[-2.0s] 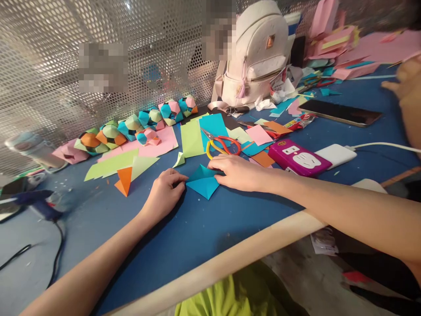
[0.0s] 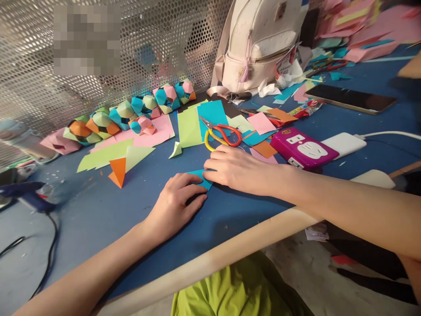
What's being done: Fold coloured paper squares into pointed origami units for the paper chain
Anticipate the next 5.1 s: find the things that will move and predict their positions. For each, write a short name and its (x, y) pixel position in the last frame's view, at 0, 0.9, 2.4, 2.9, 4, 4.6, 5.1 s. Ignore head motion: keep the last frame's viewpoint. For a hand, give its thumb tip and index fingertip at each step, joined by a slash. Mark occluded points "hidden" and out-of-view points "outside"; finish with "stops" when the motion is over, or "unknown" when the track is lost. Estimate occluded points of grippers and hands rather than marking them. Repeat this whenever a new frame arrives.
blue origami paper square: (201, 179) (201, 179) (201, 177) (208, 177) (208, 175) (202, 179) (203, 178)
left hand: (205, 195)/(208, 193) (204, 194)/(208, 191) (204, 195)/(207, 194) (204, 195)/(207, 196) (205, 194)/(206, 196) (200, 193)/(196, 183) (192, 179)/(195, 173)
right hand: (210, 173)/(214, 178) (209, 174)/(214, 179) (211, 173)/(214, 178) (227, 168)/(231, 175) (235, 167)/(239, 175) (223, 172)/(222, 179) (216, 181)/(215, 174)

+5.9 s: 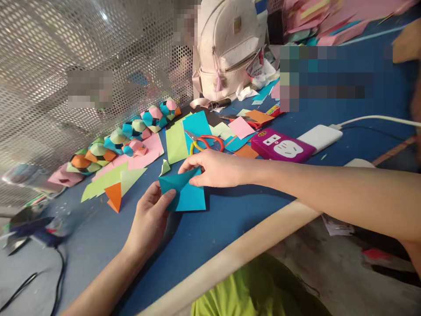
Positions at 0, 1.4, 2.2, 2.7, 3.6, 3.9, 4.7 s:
blue origami paper square: (184, 190) (180, 189) (175, 189) (174, 190) (182, 196) (184, 198) (180, 193)
left hand: (177, 188)/(177, 184) (181, 190)/(174, 185) (171, 187)/(170, 183) (169, 189)/(166, 187) (179, 191)/(175, 188) (182, 193)/(176, 188) (176, 189)/(169, 185)
right hand: (193, 180)/(180, 178) (185, 174)/(177, 168) (182, 178)/(177, 167) (182, 179)/(185, 179) (182, 180)/(181, 178) (185, 189)/(180, 183) (186, 188)/(180, 187)

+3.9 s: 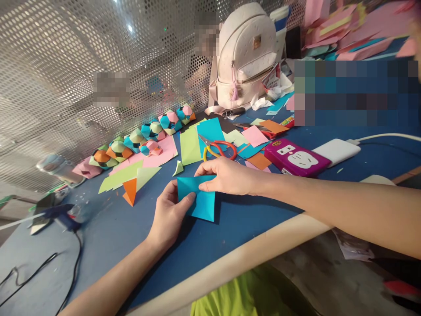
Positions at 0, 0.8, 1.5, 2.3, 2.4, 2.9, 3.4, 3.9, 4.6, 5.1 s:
blue origami paper square: (198, 197) (195, 192) (194, 193) (192, 192) (192, 190) (190, 187) (187, 186) (188, 187) (193, 194) (197, 200)
left hand: (196, 192)/(190, 187) (192, 188)/(184, 183) (193, 190)/(185, 186) (192, 189)/(188, 190) (188, 186)/(186, 185) (184, 185)/(182, 185) (183, 184)/(180, 183) (185, 184)/(183, 182) (189, 187)/(191, 188) (193, 189)/(197, 194)
right hand: (199, 188)/(195, 183) (200, 187)/(195, 186) (189, 183)/(203, 185) (192, 186)/(197, 190) (194, 183)/(194, 184) (199, 176)/(198, 172) (197, 176)/(196, 167) (196, 174)/(197, 168) (193, 180)/(194, 183) (192, 185)/(192, 189)

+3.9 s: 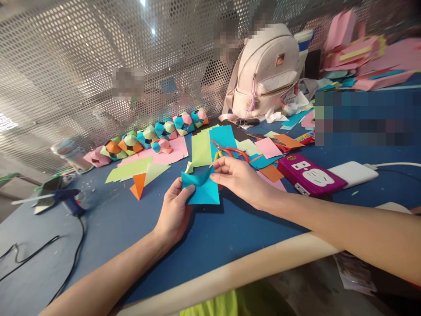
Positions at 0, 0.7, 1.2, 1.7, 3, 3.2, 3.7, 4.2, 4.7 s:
blue origami paper square: (201, 187) (206, 195) (210, 201) (203, 195) (208, 198) (208, 198) (208, 203) (210, 205) (211, 205)
left hand: (198, 184)/(195, 182) (202, 187)/(203, 188) (206, 190)/(208, 196) (201, 188)/(202, 195) (206, 192)/(207, 197) (206, 191)/(206, 197) stops
right hand: (210, 176)/(211, 170) (208, 181)/(208, 184) (206, 186)/(207, 190) (202, 196)/(205, 187) (209, 186)/(212, 192) (209, 189)/(213, 193) (210, 190)/(213, 196) (211, 194)/(213, 195) (212, 194)/(214, 195)

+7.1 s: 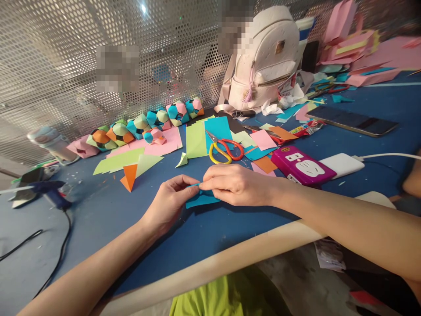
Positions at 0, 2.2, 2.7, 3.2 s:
dark blue hot glue gun: (51, 193) (51, 193) (44, 198) (42, 196)
left hand: (203, 186)/(200, 187) (169, 180)/(175, 177) (67, 201)/(57, 201) (53, 207)/(46, 199)

